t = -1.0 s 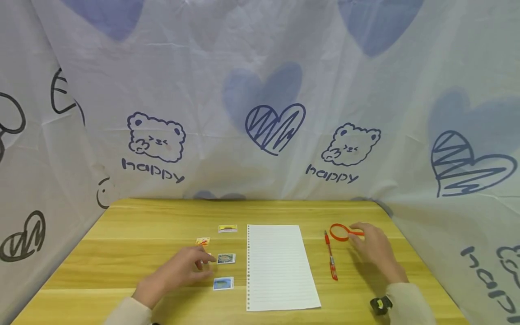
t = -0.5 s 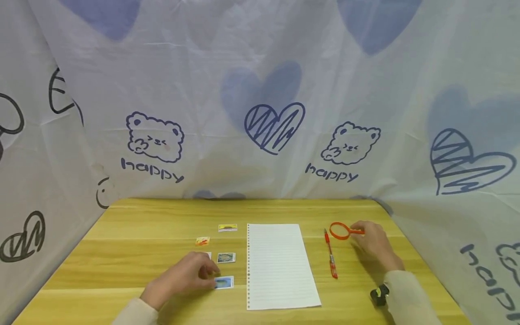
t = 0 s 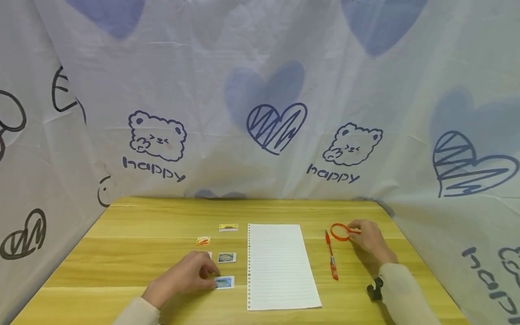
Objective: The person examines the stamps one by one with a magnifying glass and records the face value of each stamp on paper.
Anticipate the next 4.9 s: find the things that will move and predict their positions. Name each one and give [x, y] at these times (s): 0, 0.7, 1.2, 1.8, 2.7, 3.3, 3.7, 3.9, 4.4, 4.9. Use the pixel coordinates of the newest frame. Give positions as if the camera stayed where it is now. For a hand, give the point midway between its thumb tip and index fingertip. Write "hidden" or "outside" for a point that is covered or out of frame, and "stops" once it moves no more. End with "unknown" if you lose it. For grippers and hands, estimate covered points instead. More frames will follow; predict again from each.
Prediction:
orange-red magnifying glass: [342, 232] [343, 232] [345, 233] [345, 235] [339, 228] [322, 225] [314, 225] [308, 227] [295, 231] [282, 238]
right hand: [342, 228] [343, 230] [347, 231] [349, 235] [343, 230] [329, 226] [321, 225] [316, 226] [303, 230] [292, 236]

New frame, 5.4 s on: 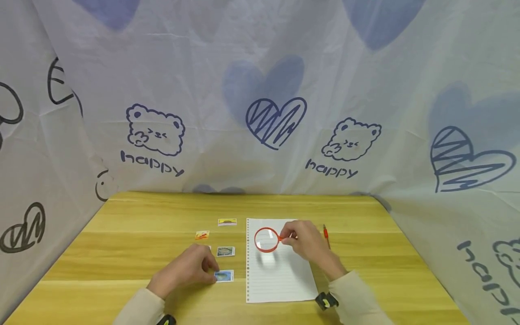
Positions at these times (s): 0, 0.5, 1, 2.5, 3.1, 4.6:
orange-red magnifying glass: [268, 240] [259, 249] [252, 254] [237, 268] [235, 272] [234, 272]
right hand: [279, 237] [270, 243] [263, 248] [249, 260] [248, 263] [247, 264]

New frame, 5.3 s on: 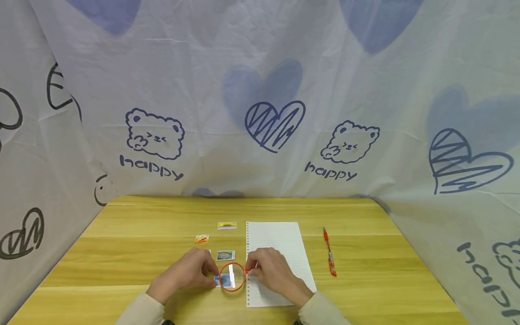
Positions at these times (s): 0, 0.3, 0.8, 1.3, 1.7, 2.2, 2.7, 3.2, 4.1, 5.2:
orange-red magnifying glass: [234, 276] [234, 276] [234, 275] [240, 269] [253, 257] [264, 250] [274, 242] [293, 234] [320, 230] [347, 227]
right hand: [246, 267] [246, 267] [247, 266] [252, 261] [265, 251] [275, 245] [285, 238] [302, 233] [326, 231] [352, 229]

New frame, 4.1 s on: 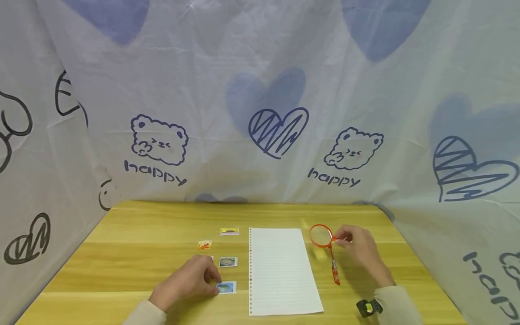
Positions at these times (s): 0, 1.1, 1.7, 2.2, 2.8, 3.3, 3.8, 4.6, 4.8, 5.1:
orange-red magnifying glass: [323, 237] [350, 235] [357, 238] [356, 240] [356, 242] [358, 244] [358, 245] [363, 246] stops
left hand: [221, 283] [221, 282] [221, 282] [221, 281] [221, 282] [220, 282] [221, 282] [235, 262] [243, 255] [250, 253]
right hand: [330, 237] [355, 235] [362, 238] [361, 240] [361, 241] [362, 242] [362, 244] [347, 229] [339, 231] [330, 237]

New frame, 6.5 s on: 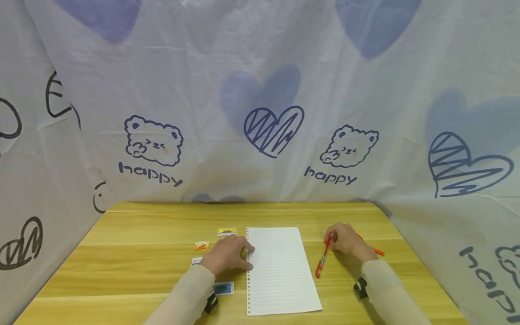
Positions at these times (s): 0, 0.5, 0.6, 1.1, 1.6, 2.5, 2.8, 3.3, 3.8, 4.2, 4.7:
red pen: [323, 256] [321, 234] [317, 230] [313, 215] [304, 214] [297, 223] [295, 231] [290, 230] [286, 231] [282, 234] [280, 234]
right hand: [322, 241] [316, 233] [314, 230] [307, 226] [298, 227] [284, 233] [281, 235] [273, 234] [266, 239] stops

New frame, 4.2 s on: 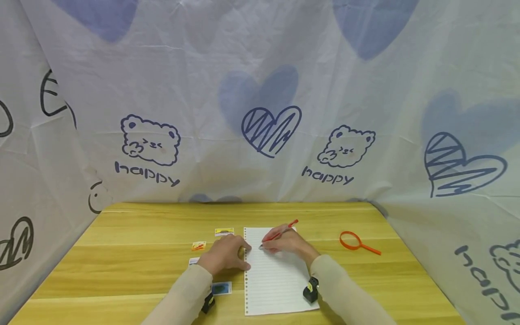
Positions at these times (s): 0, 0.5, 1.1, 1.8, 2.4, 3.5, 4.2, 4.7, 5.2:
red pen: [279, 234] [277, 234] [277, 234] [277, 235] [280, 234] [286, 231] [302, 232] [313, 240] [321, 249]
right hand: [261, 240] [260, 239] [260, 240] [259, 242] [262, 239] [267, 236] [286, 229] [304, 229] [311, 232]

